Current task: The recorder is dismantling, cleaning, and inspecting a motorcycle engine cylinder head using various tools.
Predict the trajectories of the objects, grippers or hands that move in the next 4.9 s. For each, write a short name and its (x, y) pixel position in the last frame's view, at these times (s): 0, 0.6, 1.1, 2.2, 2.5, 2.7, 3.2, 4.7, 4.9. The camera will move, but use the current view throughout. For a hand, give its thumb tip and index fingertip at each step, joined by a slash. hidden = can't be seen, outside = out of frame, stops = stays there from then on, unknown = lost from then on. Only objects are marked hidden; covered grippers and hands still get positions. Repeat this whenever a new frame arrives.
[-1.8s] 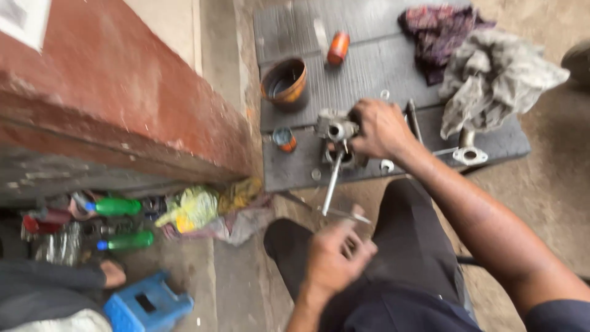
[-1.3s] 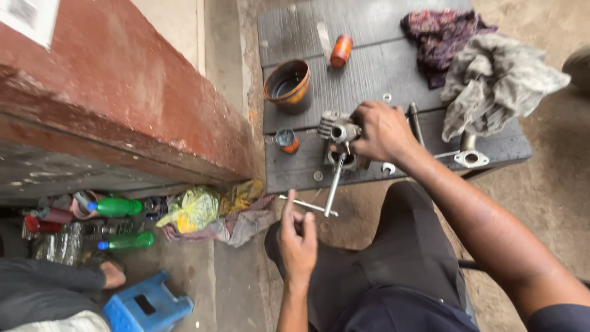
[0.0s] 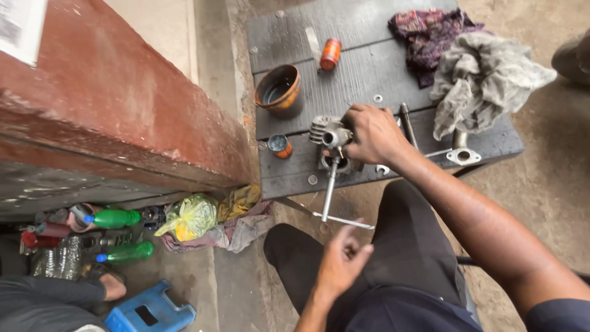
finned metal cylinder head with short pipe: (334, 144) (335, 144) (336, 142) (341, 146) (339, 147) (332, 152) (329, 155) (326, 153) (329, 142)
shiny T-handle socket wrench: (329, 192) (327, 192) (330, 189) (335, 204) (337, 198) (331, 208) (333, 210) (329, 207) (330, 199)
left hand: (363, 242)/(353, 219) (313, 219)/(306, 204) (335, 218)/(329, 207) (332, 218)/(339, 216) (333, 222)/(345, 224) (328, 227)/(344, 225) (322, 211)/(341, 218) (314, 214)/(336, 222) (338, 219)/(335, 215)
right hand: (345, 148)/(353, 127) (338, 151)/(353, 130) (343, 146)/(354, 125) (349, 173)/(333, 127) (344, 173)/(333, 128) (345, 175)/(324, 136) (340, 181)/(320, 142) (342, 180)/(320, 136) (338, 170)/(323, 126)

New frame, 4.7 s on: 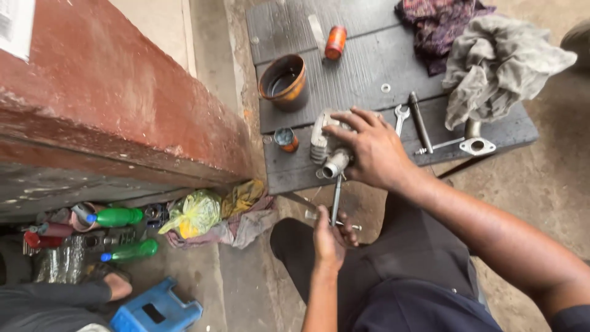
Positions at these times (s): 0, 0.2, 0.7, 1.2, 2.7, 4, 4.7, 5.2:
finned metal cylinder head with short pipe: (332, 145) (335, 133) (336, 137) (344, 130) (343, 130) (346, 128) (344, 127) (350, 128)
shiny T-handle socket wrench: (336, 201) (336, 192) (342, 194) (340, 186) (335, 182) (336, 179) (338, 180) (334, 176)
left hand: (320, 209)/(342, 216) (345, 213)/(342, 209) (331, 210)/(350, 209) (336, 204)/(345, 202) (356, 232)/(352, 207) (315, 209)/(317, 192) (347, 202)/(329, 187) (338, 197)/(330, 181)
right hand: (349, 172)/(325, 127) (345, 163)/(328, 116) (351, 161)/(328, 121) (346, 149)/(348, 93) (358, 137)/(359, 109) (343, 139)/(364, 108) (344, 144)/(361, 104) (376, 175)/(379, 142)

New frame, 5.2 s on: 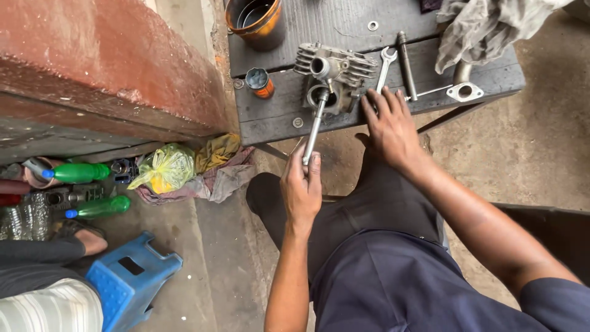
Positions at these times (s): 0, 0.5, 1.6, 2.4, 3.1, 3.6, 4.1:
finned metal cylinder head with short pipe: (332, 78) (332, 78) (319, 92) (332, 91) (329, 86) (327, 73) (332, 61)
shiny T-handle socket wrench: (313, 131) (313, 132) (318, 134) (341, 159) (392, 46) stops
silver open-end spanner: (382, 77) (347, 104) (295, 80) (322, 75) (323, 81) (368, 26) (392, 46)
left hand: (318, 155)/(310, 139) (318, 153)/(307, 138) (313, 143)/(326, 158) (333, 176)/(347, 201) (348, 148)/(342, 131) (351, 93)/(294, 69) (348, 71)/(308, 55)
right hand: (359, 133)/(364, 97) (371, 128)/(360, 117) (297, 68)/(323, 84) (297, 56)/(309, 77) (296, 48)/(312, 71) outside/(383, 4) (385, 47)/(401, 24)

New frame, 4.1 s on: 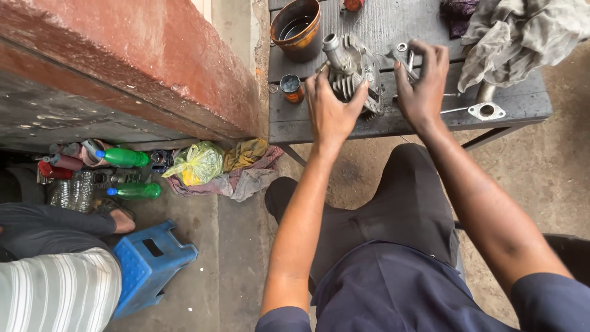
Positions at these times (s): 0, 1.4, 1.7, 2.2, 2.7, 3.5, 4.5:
finned metal cylinder head with short pipe: (352, 77) (336, 73) (336, 76) (349, 83) (327, 107) (349, 97) (352, 98)
dark engine valve: hidden (352, 73) (352, 75) (394, 77) (388, 68) stops
left hand: (364, 86)/(331, 69) (330, 79)/(318, 60) (324, 79)/(318, 63) (340, 89)/(327, 68) (309, 134)/(297, 115) (351, 131)/(338, 126) (339, 146)/(328, 136)
right hand: (401, 68)/(418, 49) (350, 79)/(360, 81) (351, 80)/(363, 76) (392, 88)/(404, 74) (349, 100)/(359, 88) (366, 109)/(389, 79) (374, 113)/(391, 75)

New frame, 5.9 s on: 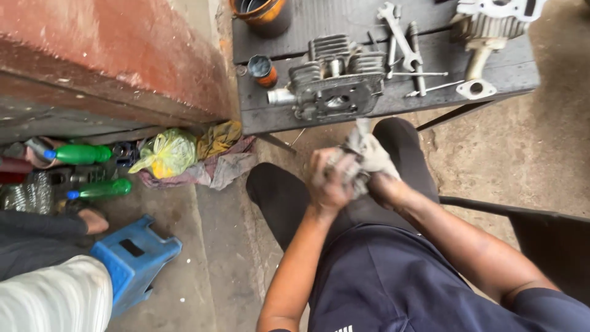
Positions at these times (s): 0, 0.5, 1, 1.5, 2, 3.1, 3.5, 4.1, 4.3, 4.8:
finned metal cylinder head with short pipe: (334, 80) (334, 80) (323, 90) (317, 87) (318, 85) (319, 77) (312, 77) (292, 93) (311, 78) (312, 83)
light grey rag: (365, 157) (336, 121) (350, 136) (341, 151) (345, 145) (291, 140) (314, 107) (324, 158) (348, 163) (305, 111)
left hand: (356, 167)/(351, 154) (343, 136)/(322, 119) (340, 142)/(335, 113) (348, 140)/(337, 111) (338, 144)/(336, 113) (279, 150)/(269, 131) (305, 115)/(302, 102) (311, 142)/(307, 121) (309, 145)/(309, 131) (308, 115)/(293, 99)
right hand: (364, 181)/(354, 164) (359, 97)/(365, 89) (309, 84)/(308, 46) (310, 96)/(309, 41) (312, 104)/(307, 39) (285, 61)/(296, 35) (285, 68)/(302, 45) (273, 91)/(287, 65) (284, 70)/(294, 43) (261, 79)/(267, 52)

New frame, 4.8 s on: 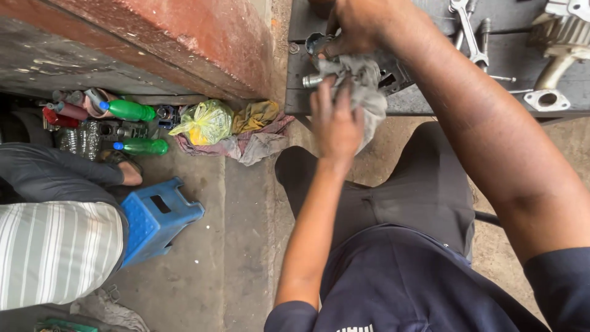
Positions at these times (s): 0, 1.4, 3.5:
finned metal cylinder head with short pipe: (373, 69) (362, 78) (359, 71)
light grey rag: (360, 97) (341, 88) (359, 122)
left hand: (360, 102)/(349, 83) (337, 108)/(341, 83) (327, 97)/(320, 83)
right hand: (322, 56)/(333, 30) (318, 71)/(336, 39) (310, 40)/(321, 20)

